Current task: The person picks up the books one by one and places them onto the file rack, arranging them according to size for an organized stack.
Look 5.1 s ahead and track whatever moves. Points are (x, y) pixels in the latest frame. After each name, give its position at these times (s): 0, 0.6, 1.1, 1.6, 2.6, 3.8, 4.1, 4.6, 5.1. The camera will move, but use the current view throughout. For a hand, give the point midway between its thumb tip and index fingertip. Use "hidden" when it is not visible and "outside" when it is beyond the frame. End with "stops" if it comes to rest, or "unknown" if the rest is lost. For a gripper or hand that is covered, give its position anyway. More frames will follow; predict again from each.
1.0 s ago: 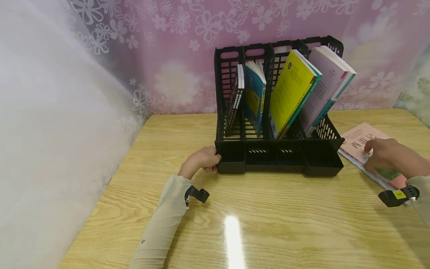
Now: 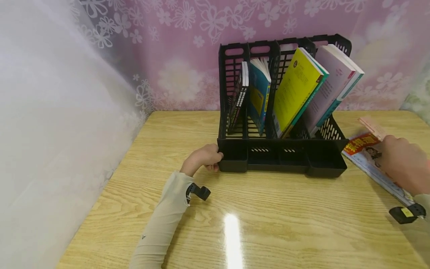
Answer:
pink illustrated book: (382, 134) (382, 111) (358, 93) (310, 80) (259, 79) (262, 103) (271, 95) (270, 91) (267, 93)
right hand: (392, 153) (394, 121) (362, 105) (314, 88) (264, 88) (271, 106) (276, 103) (274, 104) (272, 108)

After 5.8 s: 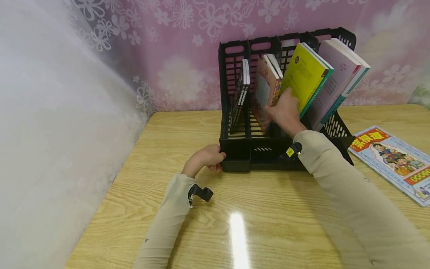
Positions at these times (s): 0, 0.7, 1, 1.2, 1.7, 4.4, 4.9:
light blue illustrated book: (392, 161) (392, 161) (392, 161) (392, 161) (392, 161) hidden (405, 150)
right hand: (277, 100) (284, 111) (291, 114) (309, 114) (350, 131) unknown

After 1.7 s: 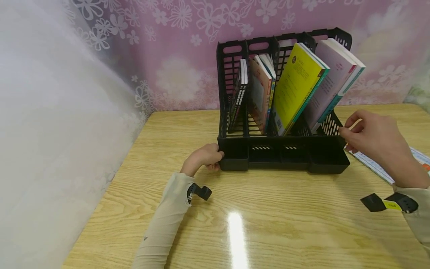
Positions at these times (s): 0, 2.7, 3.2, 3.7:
light blue illustrated book: (383, 166) hidden (398, 148) (398, 128)

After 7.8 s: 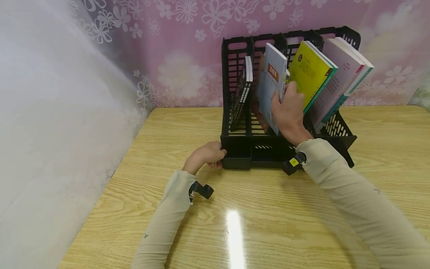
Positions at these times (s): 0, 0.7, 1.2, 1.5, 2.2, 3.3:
light blue illustrated book: (271, 87) (272, 99) (272, 90) (270, 91) (267, 91) (264, 91)
right hand: (281, 89) (282, 110) (278, 100) (280, 99) (274, 99) (271, 101)

